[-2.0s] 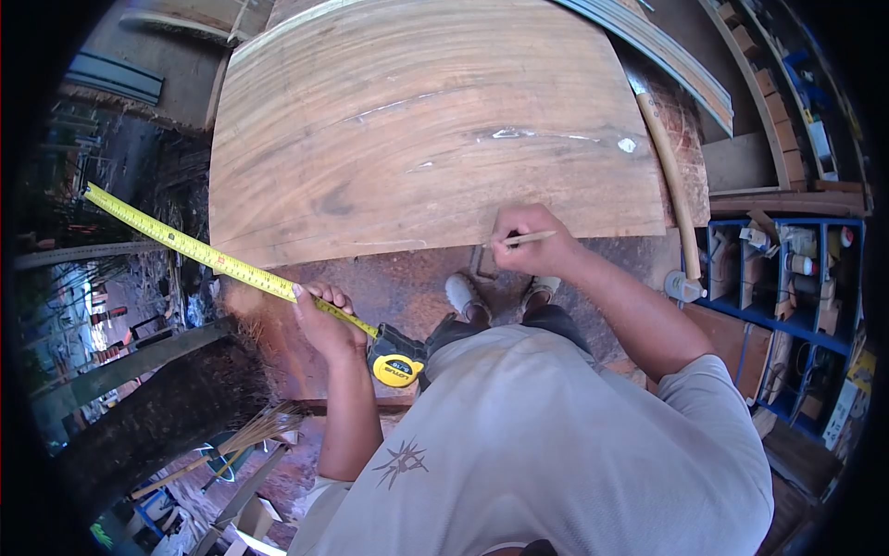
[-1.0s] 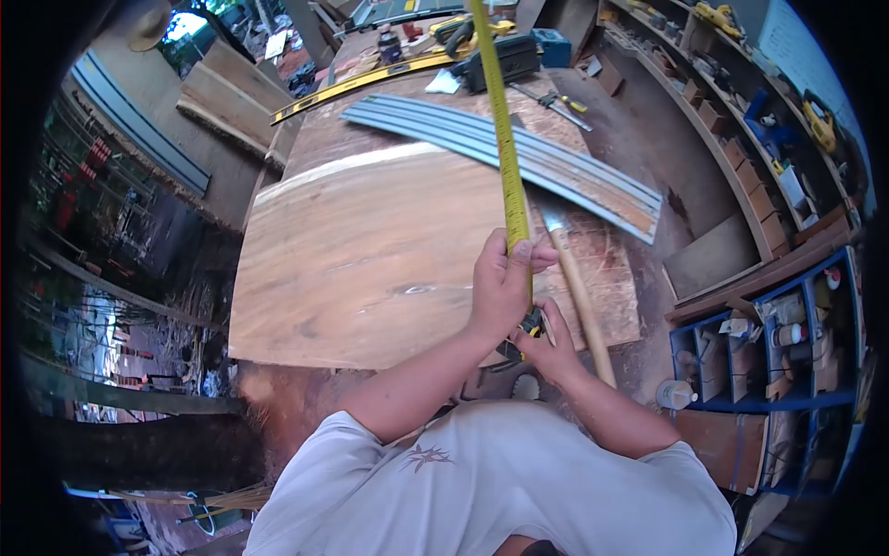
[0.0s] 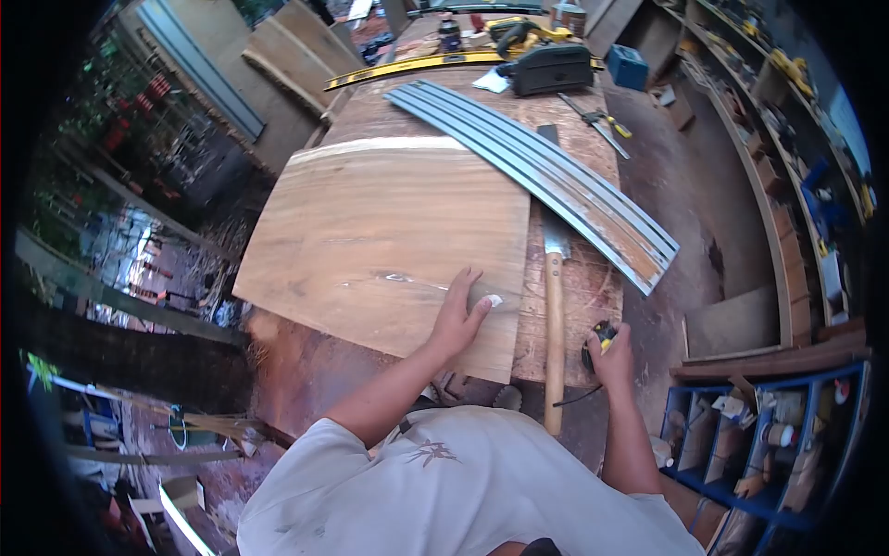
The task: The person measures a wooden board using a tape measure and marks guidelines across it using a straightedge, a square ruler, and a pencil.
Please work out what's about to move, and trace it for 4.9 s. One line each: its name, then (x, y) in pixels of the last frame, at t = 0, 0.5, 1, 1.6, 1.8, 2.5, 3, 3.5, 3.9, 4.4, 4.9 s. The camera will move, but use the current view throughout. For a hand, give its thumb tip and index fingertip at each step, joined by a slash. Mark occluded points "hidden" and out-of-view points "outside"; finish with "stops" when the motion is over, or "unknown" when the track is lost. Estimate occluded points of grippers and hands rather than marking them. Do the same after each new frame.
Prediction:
yellow and black tape measure: (600, 345) (583, 332) stops
aluminium straightedge guide rail with black stripes: (545, 167) (531, 157) (514, 176) (436, 251) (506, 305) (479, 423) (391, 324) (359, 254) (377, 252) (371, 255) (365, 255)
left hand: (488, 302)/(477, 272) (409, 330)/(400, 305) (422, 193)/(439, 199) (483, 234)/(471, 175) (448, 335)/(463, 255) (404, 473)/(413, 463) (316, 337)/(329, 323) (323, 209)/(322, 221) (346, 160)/(343, 155) (370, 141)/(368, 135) (370, 139)/(368, 137)
right hand: (593, 338)/(611, 330) (641, 211)/(655, 208) (630, 237)/(637, 258) (433, 460)/(409, 445) (487, 500)/(479, 499) (439, 534)/(430, 528) (401, 471)/(408, 477) (328, 360)/(340, 372) (339, 355)/(349, 366) (340, 344)/(349, 348) (342, 344)/(350, 350)

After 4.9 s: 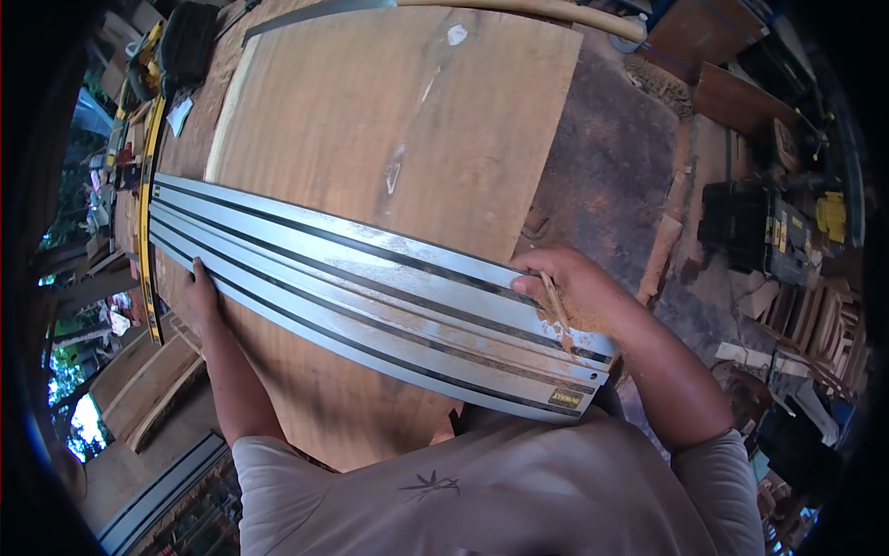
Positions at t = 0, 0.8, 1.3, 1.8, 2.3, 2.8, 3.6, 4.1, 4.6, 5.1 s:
wooden pencil: (554, 299) (556, 297) (558, 295) (557, 296) (559, 294) (556, 294) (563, 284) (557, 291) (558, 296) (585, 272)
aluminium straightedge guide rail with black stripes: (354, 289) (354, 287) (309, 277) (298, 278) (294, 277) (271, 277) (287, 303) (288, 284) (307, 269) (318, 281)
left hand: (196, 258)/(198, 267) (193, 255)/(196, 271) (190, 261)/(197, 272) (188, 272)/(195, 284) (191, 278)/(198, 291) (190, 277)/(195, 290) (195, 317)/(205, 332) (188, 275)/(197, 289) (190, 245)/(196, 259) (181, 279)/(191, 278)
right hand: (507, 287)/(512, 283) (506, 285)/(509, 282) (511, 283)/(514, 289) (511, 285)/(513, 288) (507, 283)/(510, 283) (503, 284)/(512, 285) (510, 282)/(518, 281) (506, 285)/(512, 290) (509, 284)/(515, 287) (533, 262)/(541, 255)

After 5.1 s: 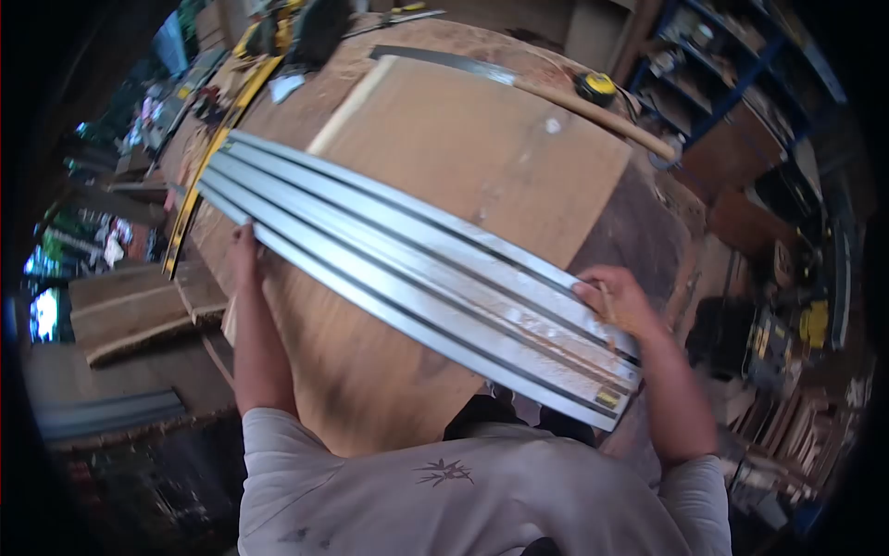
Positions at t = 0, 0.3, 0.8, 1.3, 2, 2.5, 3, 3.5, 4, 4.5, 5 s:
yellow and black tape measure: (596, 88) (596, 88) (596, 88) (596, 88) (596, 88) (596, 88) (596, 88) (596, 88) (592, 88) (602, 103) (544, 260)
wooden pencil: (607, 303) (695, 256) (690, 140) hidden hidden hidden hidden hidden hidden hidden (577, 263)
aluminium straightedge guide rail with black stripes: (400, 264) (452, 170) (508, 99) (503, 107) (526, 57) (460, 57) (426, 47) (382, 69) (409, 44) stops
left hand: (248, 219)/(255, 224) (341, 173)/(337, 160) (461, 126)/(456, 123) (370, 273)/(361, 267) (431, 262)/(414, 258) (515, 323)/(481, 325) (540, 313)/(486, 321) (546, 318)/(486, 322) (520, 333)/(483, 325) (505, 336)/(480, 322) (464, 322)/(451, 327)
right hand: (575, 288)/(578, 288) (671, 241)/(679, 248) (666, 133)/(676, 143) (650, 131)/(660, 141) (618, 39)/(633, 46) (554, 16)/(569, 19) outside/(525, 1) (473, 17)/(481, 10) (592, 93)/(568, 66) (617, 118)/(590, 88) (572, 284)/(514, 265)

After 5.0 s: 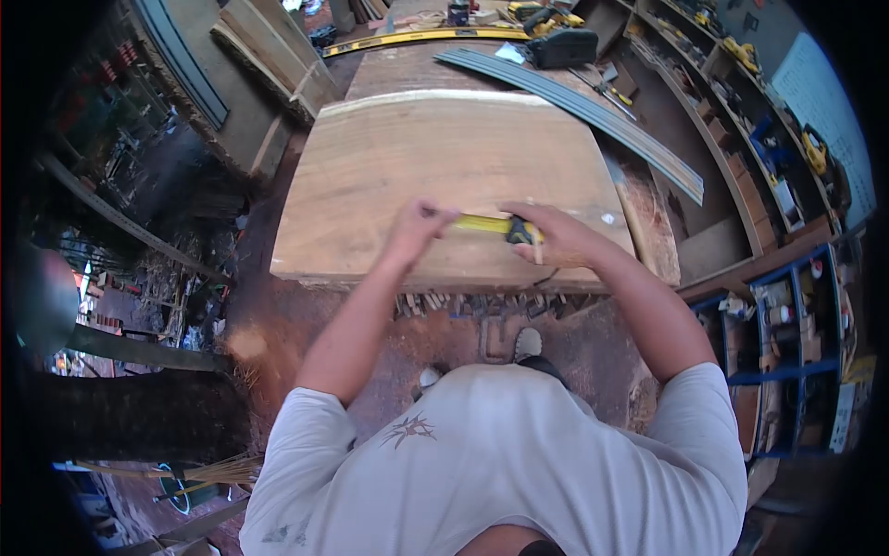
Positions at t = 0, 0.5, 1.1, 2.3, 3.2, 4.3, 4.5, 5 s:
yellow and black tape measure: (522, 231) (606, 131) (561, 90) (566, 91) (605, 240) (611, 301) stops
wooden pencil: (536, 246) hidden hidden hidden hidden hidden (611, 288) (614, 285)
left hand: (452, 212)/(442, 212) (374, 120)/(339, 129) (439, 143)/(412, 134) (436, 145)/(411, 135) (435, 138)/(425, 139) (270, 278)/(259, 274) (268, 275)/(264, 271) (264, 271)/(264, 270)
right hand: (522, 252)/(506, 209) (605, 132)/(594, 122) (554, 88)/(544, 85) (558, 88)/(546, 86) (597, 209)/(585, 212) (602, 303)/(587, 290) (603, 301)/(590, 287) (607, 298)/(591, 285)

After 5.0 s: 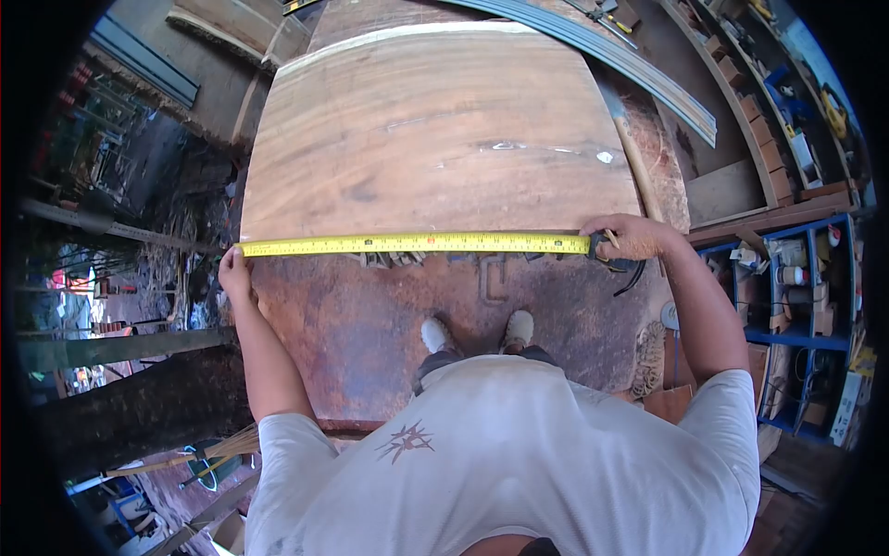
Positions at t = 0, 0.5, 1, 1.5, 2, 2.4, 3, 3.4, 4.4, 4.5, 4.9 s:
yellow and black tape measure: (608, 250) (629, 239) (655, 164) (659, 156) stops
wooden pencil: (611, 239) (650, 184) (674, 146) hidden hidden hidden (482, 259) (483, 247) (465, 266) stops
aluminium straightedge guide rail with black stripes: (618, 53) (618, 53) (618, 53) (574, 21) (588, 12) (470, 66) (430, 137) (434, 140) (420, 157) stops
left hand: (236, 249)/(237, 247) (394, 172)/(396, 150) (447, 166)/(434, 148) (440, 162)/(425, 147) (456, 120)/(440, 110) (444, 57)/(447, 60) (395, 88)/(379, 80) (392, 85)/(385, 67) stops
right hand: (602, 254)/(584, 238) (628, 241)/(636, 210) (660, 145)/(667, 137) (675, 92)/(686, 96) (685, 96)/(682, 120) (557, 202)/(561, 213) (479, 241)/(486, 251) (481, 236)/(485, 237) (469, 248)/(470, 240) stops

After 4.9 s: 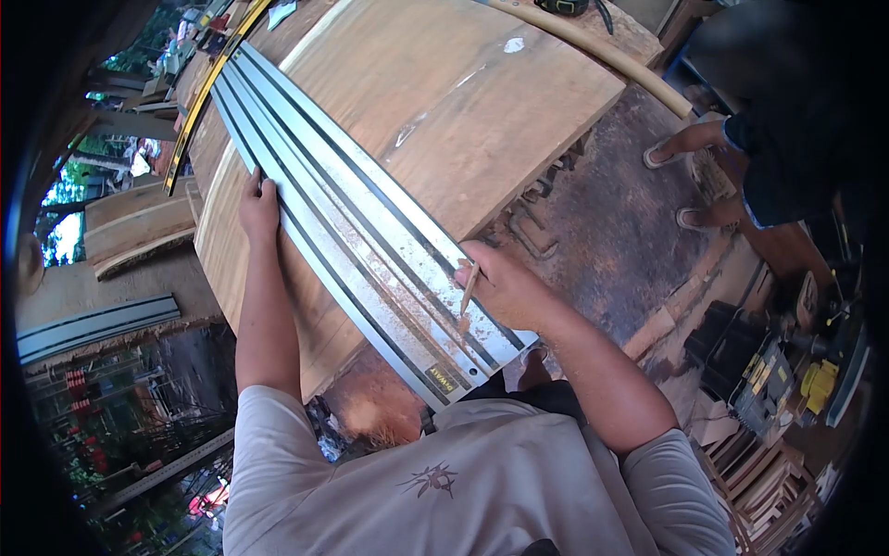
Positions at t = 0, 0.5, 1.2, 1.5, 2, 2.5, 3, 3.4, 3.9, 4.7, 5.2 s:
wooden pencil: (468, 291) (465, 291) (473, 281) (475, 280) (478, 280) (480, 278) (481, 279) (484, 282) (485, 283) (484, 266) hidden
aluminium straightedge guide rail with black stripes: (347, 220) (347, 219) (347, 218) (349, 218) (350, 219) (349, 217) (343, 206) (341, 204) (343, 199) (310, 200) (313, 201)
left hand: (267, 180)/(257, 170) (267, 181)/(257, 171) (267, 181)/(258, 170) (268, 181)/(258, 170) (268, 181)/(258, 171) (267, 181)/(257, 170) (264, 180)/(254, 171) (238, 123)/(232, 137) (239, 121)/(235, 138) (273, 270)/(257, 252) (456, 451)/(441, 447)

